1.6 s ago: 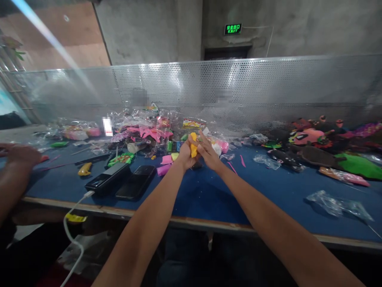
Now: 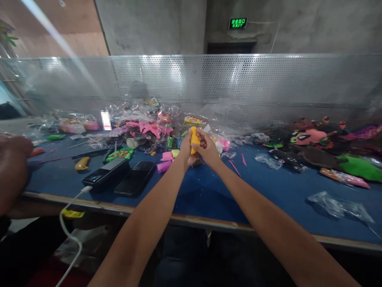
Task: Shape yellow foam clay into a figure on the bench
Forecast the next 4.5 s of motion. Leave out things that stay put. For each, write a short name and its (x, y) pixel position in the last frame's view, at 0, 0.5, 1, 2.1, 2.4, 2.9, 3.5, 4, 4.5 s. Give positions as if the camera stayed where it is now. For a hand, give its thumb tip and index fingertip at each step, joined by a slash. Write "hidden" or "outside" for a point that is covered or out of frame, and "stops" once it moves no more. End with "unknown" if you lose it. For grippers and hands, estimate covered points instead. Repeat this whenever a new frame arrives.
left hand: (191, 129)/(198, 135) (195, 127)/(200, 136) (197, 125)/(198, 136) (211, 137)/(204, 140) (202, 129)/(203, 135) (197, 127)/(192, 139) (192, 125)/(190, 139) (188, 126)/(192, 132) (200, 137)/(199, 128)

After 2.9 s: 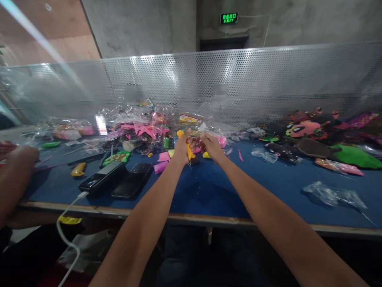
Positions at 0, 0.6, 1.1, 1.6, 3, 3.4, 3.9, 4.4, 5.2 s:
yellow foam clay figure: (187, 147) (188, 146) (187, 145) (190, 138) (194, 136) (193, 137) (202, 138) stops
left hand: (190, 126)/(187, 138) (186, 125)/(185, 138) (182, 126)/(187, 132) (195, 136)/(194, 127) (198, 137)/(196, 136) (187, 130)/(183, 129) (197, 135)/(195, 131) (197, 133)/(199, 130) (192, 131)/(197, 130)
right hand: (197, 133)/(197, 141) (196, 135)/(198, 142) (188, 145)/(189, 141) (194, 140)/(195, 141) (194, 143)/(194, 139) (202, 134)/(209, 126) (211, 130)/(208, 134) (207, 136)/(204, 137) (209, 132)/(208, 136)

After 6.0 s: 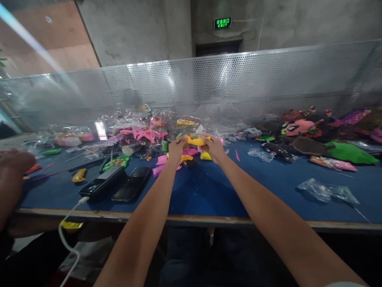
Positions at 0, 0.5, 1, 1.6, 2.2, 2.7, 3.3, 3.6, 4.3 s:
left hand: (187, 136)/(187, 135) (191, 138)/(191, 135) (198, 150)/(198, 144) (193, 139)/(190, 135) (195, 141)/(195, 138) (192, 140)/(190, 133) (188, 135)/(187, 136) (183, 133)/(187, 137) (187, 135)/(185, 130)
right hand: (201, 137)/(202, 136) (202, 136)/(202, 136) (203, 138)/(202, 140) (203, 137)/(205, 137) (199, 140)/(203, 137) (195, 146)/(196, 140) (193, 146)/(195, 141) (193, 147)/(195, 142) (198, 139)/(198, 139)

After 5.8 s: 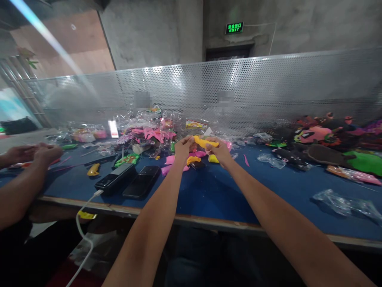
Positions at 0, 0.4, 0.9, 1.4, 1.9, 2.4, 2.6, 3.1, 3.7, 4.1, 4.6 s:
left hand: (195, 137)/(194, 137) (202, 139)/(198, 133) (199, 134)/(198, 130) (200, 135)/(199, 134) (205, 143)/(204, 144) (206, 146)/(205, 144) (204, 144)/(203, 142) (205, 140)/(205, 138) (197, 134)/(197, 134) (199, 135)/(198, 134) (200, 137)/(199, 135)
right hand: (204, 144)/(206, 141) (212, 136)/(208, 141) (215, 135)/(208, 141) (211, 137)/(207, 142) (204, 143)/(205, 143) (204, 144)/(204, 146) (204, 145)/(204, 142) (207, 139)/(205, 138) (200, 147)/(201, 141) (205, 145)/(204, 140) (203, 145)/(201, 140)

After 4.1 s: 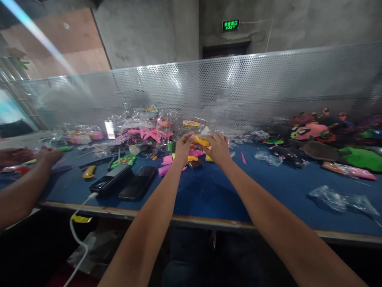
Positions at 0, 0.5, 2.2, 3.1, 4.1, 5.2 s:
yellow foam clay figure: (201, 142) (197, 141) (190, 149) (192, 152) (181, 159) (181, 159)
small lump of yellow foam clay: (192, 159) (192, 159) (192, 159) (205, 144) (214, 146) (204, 152)
right hand: (202, 145)/(201, 139) (200, 145)/(198, 139) (192, 150)/(190, 146) (208, 143)/(209, 144) (213, 143)/(211, 142) (203, 152)/(208, 155)

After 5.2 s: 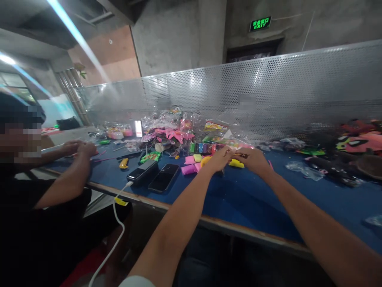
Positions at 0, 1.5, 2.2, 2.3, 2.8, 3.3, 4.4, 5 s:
yellow foam clay figure: (205, 161) (205, 161) (205, 161) (205, 161) (205, 161) (205, 161) (215, 158) (217, 142)
small lump of yellow foam clay: (232, 155) (236, 167) stops
tiny pinch of yellow foam clay: hidden (246, 154) (229, 144) (232, 146) (236, 150) (234, 150) (234, 160) hidden
right hand: (229, 155)/(233, 158) (247, 136)/(243, 150) (232, 147)/(230, 142) (231, 150)/(230, 141) (233, 149)/(231, 152) (230, 153)/(228, 148) (231, 156)/(230, 155) (224, 157)/(227, 157)

